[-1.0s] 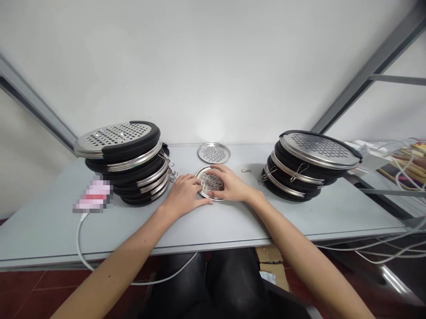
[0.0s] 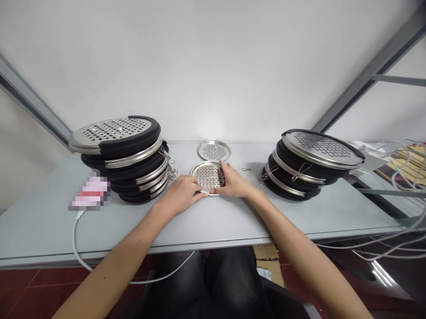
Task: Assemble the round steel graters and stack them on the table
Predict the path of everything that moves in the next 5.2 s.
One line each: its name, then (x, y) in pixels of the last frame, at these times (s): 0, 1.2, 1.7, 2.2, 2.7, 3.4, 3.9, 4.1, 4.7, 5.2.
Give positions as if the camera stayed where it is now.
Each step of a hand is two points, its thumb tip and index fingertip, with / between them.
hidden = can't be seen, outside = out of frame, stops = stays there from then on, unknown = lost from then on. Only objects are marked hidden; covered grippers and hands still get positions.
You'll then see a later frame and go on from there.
round perforated steel grater disc: (214, 151) (214, 151) (214, 151) (215, 151) (227, 150) (214, 149) (210, 161) (209, 163) (210, 166) (209, 167)
left hand: (206, 194)/(204, 193) (206, 193)/(203, 195) (203, 193)/(203, 192) (202, 193)/(199, 193) (201, 189)/(202, 190) (203, 179)/(193, 151) (205, 182)/(190, 151) (205, 184)/(190, 153) (205, 184)/(196, 160) (204, 184)/(195, 165)
right hand: (210, 192)/(216, 159) (209, 191)/(213, 161) (220, 167)/(223, 155) (230, 167)/(220, 161) (235, 157)/(229, 157) (238, 152)/(235, 150) (230, 157)/(226, 151) (229, 160)/(224, 154) (222, 163)/(224, 157) (220, 166)/(221, 160)

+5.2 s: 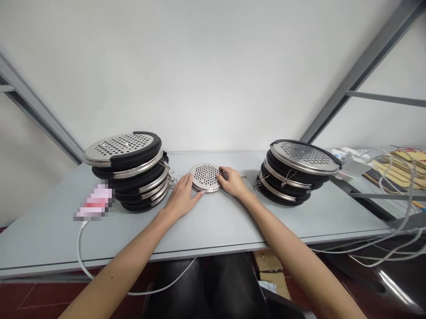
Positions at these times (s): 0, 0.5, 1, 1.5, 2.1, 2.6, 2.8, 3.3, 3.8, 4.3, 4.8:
round perforated steel grater disc: (206, 182) (206, 182) (207, 182) (209, 174) (211, 178) (213, 181) (211, 179) (209, 176) (207, 174) (217, 165) (214, 178)
round perforated steel grater disc: (206, 175) (205, 176) (206, 177) (209, 170) (211, 172) (213, 176) (210, 175) (209, 171) (207, 170) (216, 162) (214, 173)
left hand: (201, 192)/(194, 174) (201, 193)/(194, 176) (202, 192)/(196, 176) (195, 178)/(195, 175) (199, 186)/(199, 170) (197, 186)/(204, 176) (194, 182)/(198, 172) (197, 183)/(199, 170) (195, 181)/(196, 171) (195, 184)/(193, 168) (204, 196)/(200, 178)
right hand: (217, 174)/(217, 169) (216, 175)/(217, 169) (217, 172)/(216, 171) (224, 171)/(220, 162) (215, 178)/(211, 175) (224, 176)/(218, 166) (224, 176)/(219, 170) (224, 173)/(218, 167) (219, 174)/(219, 164) (226, 168)/(226, 162) (211, 188)/(205, 183)

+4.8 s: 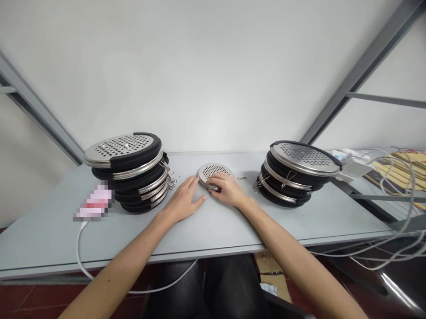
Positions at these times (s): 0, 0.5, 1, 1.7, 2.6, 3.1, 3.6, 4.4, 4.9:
round perforated steel grater disc: (214, 175) (213, 180) (213, 180) (213, 180) (213, 180) (217, 182) (220, 182) (223, 174) (211, 180)
black round grater cover: hidden hidden hidden (187, 160) (195, 172) (198, 170) (199, 171) (203, 181) (202, 183)
left hand: (204, 197)/(200, 179) (206, 203)/(204, 181) (203, 205)/(209, 197) (204, 200)/(208, 198) (194, 184)/(196, 168) (193, 182)/(194, 174) (191, 181)/(194, 172) (203, 194)/(205, 188) (203, 201)/(204, 182)
right hand: (211, 189)/(205, 185) (194, 164)/(188, 162) (173, 169)/(162, 167) (189, 170)/(198, 167) (211, 172)/(201, 171) (215, 182)/(221, 166) (223, 169)/(227, 162) (235, 161)/(234, 157) (221, 172)/(219, 165)

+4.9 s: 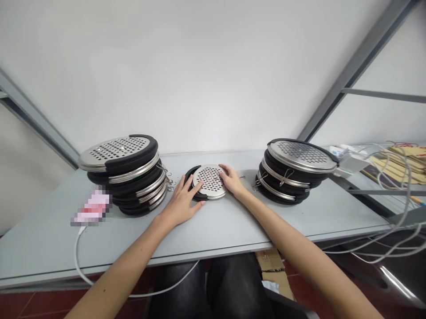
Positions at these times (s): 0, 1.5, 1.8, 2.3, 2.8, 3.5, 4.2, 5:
round perforated steel grater disc: (210, 180) (207, 183) (207, 183) (210, 183) (207, 184) (208, 184) (206, 178) (209, 168)
black round grater cover: (200, 183) (203, 186) (204, 187) (206, 186) (204, 186) (205, 186) (204, 182) (208, 174)
left hand: (203, 202)/(203, 182) (202, 202)/(202, 181) (203, 204)/(199, 178) (203, 202)/(193, 174) (202, 202)/(193, 173) (203, 203)/(194, 176) (201, 192)/(197, 177) (194, 185)/(195, 176)
right hand: (220, 172)/(217, 165) (211, 184)/(210, 170) (210, 188)/(210, 168) (223, 199)/(218, 169) (218, 200)/(216, 167) (219, 200)/(214, 168) (218, 193)/(214, 169) (222, 169)/(218, 163)

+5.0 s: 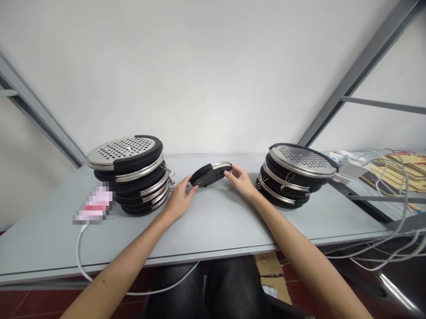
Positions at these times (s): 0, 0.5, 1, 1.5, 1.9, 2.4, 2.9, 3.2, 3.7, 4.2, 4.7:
round perforated steel grater disc: (211, 170) (211, 168) (212, 168) (210, 174) (207, 176) (206, 177) (225, 154) (314, 123) (309, 144) (306, 147) (305, 148)
black round grater cover: (210, 176) (210, 175) (210, 175) (210, 181) (207, 183) (206, 184) (224, 161) (313, 132) (308, 152) (304, 155) (303, 155)
left hand: (196, 186)/(197, 177) (197, 185)/(197, 180) (196, 186)/(196, 179) (196, 188)/(199, 180) (196, 189)/(199, 181) (202, 192)/(201, 185) (193, 185)/(194, 176) (197, 189)/(199, 186) (198, 190)/(200, 191) (198, 191)/(201, 193) (199, 193)/(202, 194)
right hand: (224, 172)/(220, 165) (225, 170)/(221, 166) (225, 170)/(220, 165) (224, 178)/(224, 162) (220, 188)/(212, 175) (212, 191)/(202, 182) (237, 173)/(232, 158) (312, 145)/(317, 124) (314, 161)/(313, 148) (302, 168)/(304, 154) (301, 169)/(304, 155)

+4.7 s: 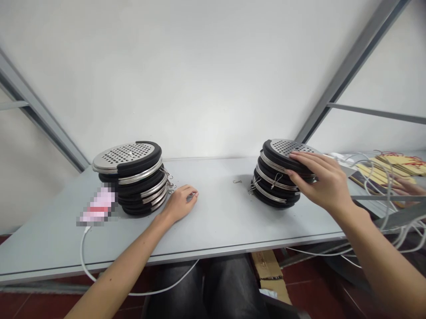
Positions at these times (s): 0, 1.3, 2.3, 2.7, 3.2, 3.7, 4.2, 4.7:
stack of steel graters with black covers: (133, 179) (133, 179) (133, 179) (133, 179) (133, 178) (141, 173) (157, 160) (163, 152)
left hand: (196, 194)/(199, 195) (195, 195)/(198, 192) (184, 201)/(187, 201) (110, 215)/(106, 215) (147, 210)/(129, 196) (152, 201)/(137, 188) (164, 184)/(151, 173) (170, 176)/(157, 167)
right hand: (288, 170)/(290, 157) (204, 192)/(198, 185) stops

